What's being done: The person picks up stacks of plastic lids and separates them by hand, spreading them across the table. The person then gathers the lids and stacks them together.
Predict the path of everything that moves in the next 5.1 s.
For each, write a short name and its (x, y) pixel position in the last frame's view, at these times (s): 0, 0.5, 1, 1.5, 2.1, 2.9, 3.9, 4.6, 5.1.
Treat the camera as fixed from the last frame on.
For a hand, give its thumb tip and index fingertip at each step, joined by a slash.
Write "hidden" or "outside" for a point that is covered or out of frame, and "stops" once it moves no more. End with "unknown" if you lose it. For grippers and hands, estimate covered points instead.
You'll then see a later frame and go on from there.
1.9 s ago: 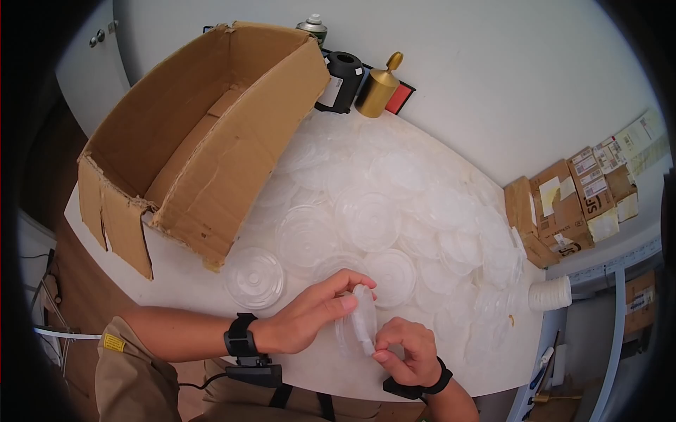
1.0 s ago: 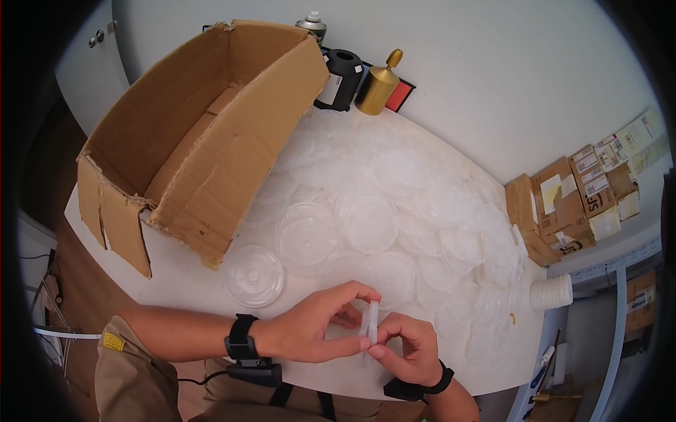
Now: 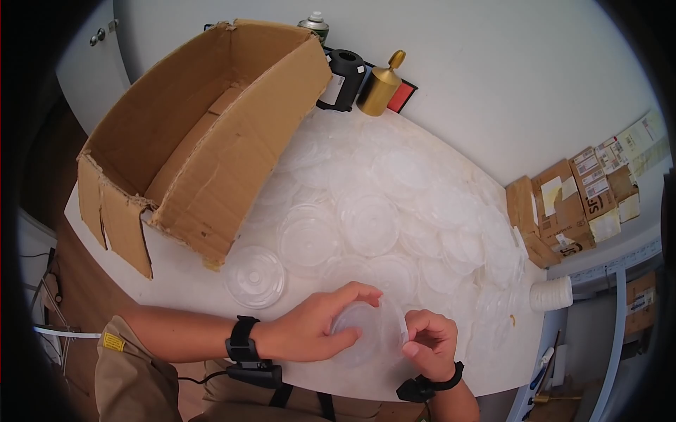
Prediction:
small stack of clear plastic lids: (357, 332) (353, 328) (352, 332) (367, 311) (361, 212) hidden hidden hidden hidden
tall stack of clear plastic lids: (550, 293) (550, 293) (550, 293) (550, 293) (550, 293) (550, 293) (551, 291) (551, 311) (553, 308)
clear plastic lid: (389, 323) (469, 262) (498, 252) hidden hidden hidden hidden hidden hidden
clear plastic lid: hidden hidden hidden hidden (526, 233) (515, 243) stops
left hand: (358, 335)/(380, 296) (355, 319)/(375, 291) (354, 315)/(371, 293) (347, 297)/(358, 268) (332, 254)/(335, 220) (365, 325)/(348, 325) (368, 349)/(364, 343) stops
right hand: (400, 347)/(402, 342) (478, 293)/(480, 288) (497, 269)/(500, 259) (396, 325)/(401, 297) (529, 274)/(538, 249) (518, 276)/(531, 257) (535, 289)/(555, 299) (537, 309)/(556, 315) (536, 308)/(556, 310)

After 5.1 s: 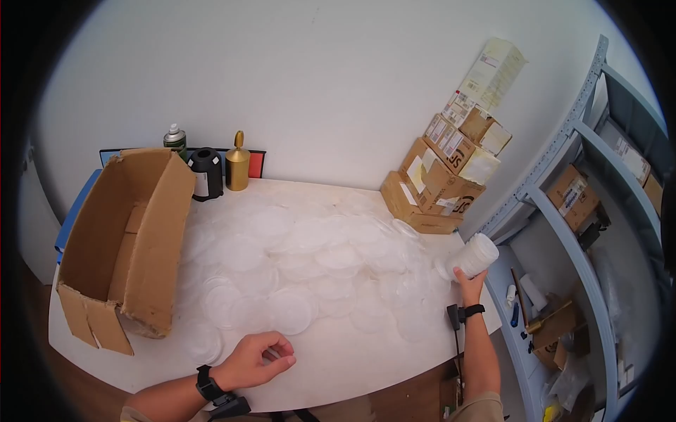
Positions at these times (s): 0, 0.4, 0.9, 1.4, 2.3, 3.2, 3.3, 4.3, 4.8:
tall stack of clear plastic lids: (472, 258) (458, 254) (456, 253) (455, 252) (453, 252) (461, 241) (455, 243) (278, 341) (273, 342)
left hand: (292, 361)/(289, 355) (292, 361)/(289, 355) (292, 361)/(288, 356) (292, 361)/(288, 356) (292, 361)/(288, 355) (291, 362)/(288, 354) (291, 364)/(288, 348) (282, 379)/(247, 303) (285, 372)/(258, 309)
right hand: (455, 268)/(480, 258) (443, 264)/(465, 255) (437, 268)/(463, 255) (437, 269)/(468, 254) (434, 271)/(464, 254) (435, 269)/(468, 243) (423, 277)/(456, 243) (269, 372)/(252, 332) (311, 365)/(309, 320)

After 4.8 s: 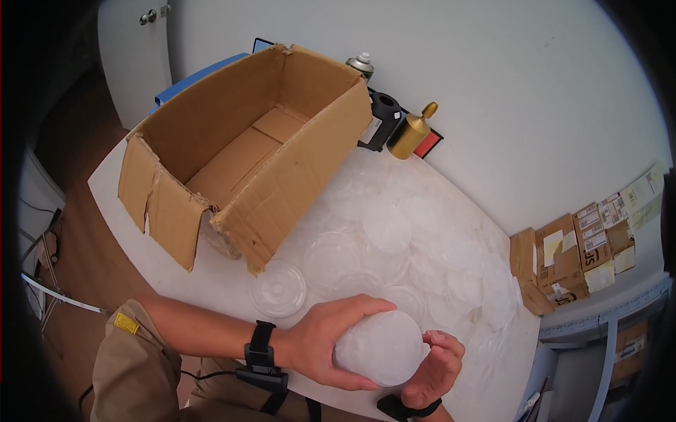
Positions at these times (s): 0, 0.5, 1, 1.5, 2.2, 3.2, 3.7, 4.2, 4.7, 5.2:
clear plastic lid: hidden hidden (390, 347) (445, 324) (539, 303) hidden hidden hidden hidden hidden
right hand: (399, 388)/(429, 344) (394, 377)/(406, 373) (415, 374)/(422, 364) (476, 346)/(458, 346) (538, 322)/(535, 308) (389, 378)/(401, 371) (396, 375)/(408, 367) (382, 380)/(397, 374) (382, 379)/(390, 374) (379, 379)/(386, 373)

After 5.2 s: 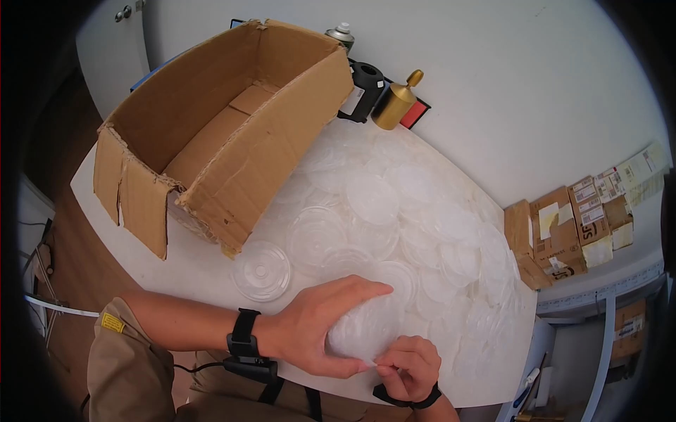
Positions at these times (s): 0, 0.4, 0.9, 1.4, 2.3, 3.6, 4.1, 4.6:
clear plastic lid: hidden hidden (374, 332) (485, 287) hidden hidden hidden hidden
clear plastic lid: hidden hidden hidden hidden hidden hidden (386, 330) (508, 267)
right hand: (373, 363)/(380, 357) (365, 365)/(374, 360) (371, 366)/(378, 363) (495, 322)/(490, 318) (392, 361)/(406, 355) (378, 365)/(391, 357) (404, 356)/(410, 353) (525, 295)/(517, 294)

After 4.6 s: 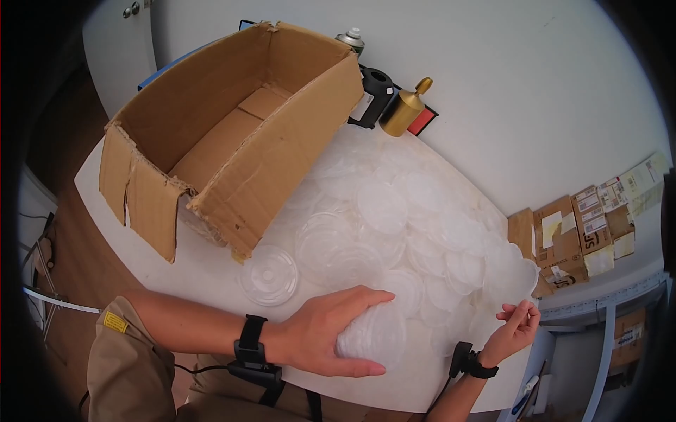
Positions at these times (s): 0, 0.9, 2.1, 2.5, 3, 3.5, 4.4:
clear plastic lid: hidden hidden (383, 337) (435, 323) (506, 286) hidden hidden
left hand: (374, 368)/(393, 298) (378, 370)/(393, 299) (363, 350)/(391, 299) (358, 349)/(392, 298) (366, 350)/(393, 301) (378, 348)/(394, 300) (375, 352)/(391, 301)
right hand: (528, 303)/(520, 302) (373, 370)/(389, 362) (380, 369)/(391, 365) (445, 351)/(446, 348) (522, 300)/(519, 301) (420, 359)/(431, 350) (428, 343)/(439, 331)

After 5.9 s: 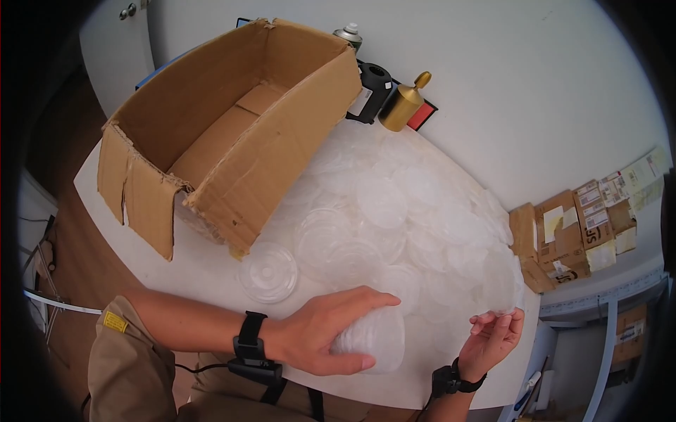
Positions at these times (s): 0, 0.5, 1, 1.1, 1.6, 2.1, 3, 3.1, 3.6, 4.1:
clear plastic lid: (503, 282) (537, 291) hidden hidden hidden hidden hidden hidden hidden hidden
clear plastic lid: hidden hidden hidden hidden (394, 339) (483, 319) hidden hidden hidden hidden
clear plastic lid: hidden hidden hidden hidden hidden hidden hidden (390, 342) (505, 288) hidden
left hand: (367, 359)/(394, 298) (367, 363)/(386, 298) (370, 370)/(380, 312) (370, 370)/(382, 312) (369, 371)/(399, 315) (371, 368)/(392, 312) (367, 362)/(390, 307) (368, 362)/(391, 307) (366, 362)/(391, 306) (363, 362)/(388, 316)
right hand: (507, 319)/(500, 312) (535, 305)/(537, 294) (421, 335)/(432, 308) (401, 339)/(410, 310) (395, 340)/(403, 314) (497, 323)/(489, 314) (379, 377)/(395, 356) (390, 375)/(403, 358) (509, 317)/(508, 303) (511, 308)/(515, 286)

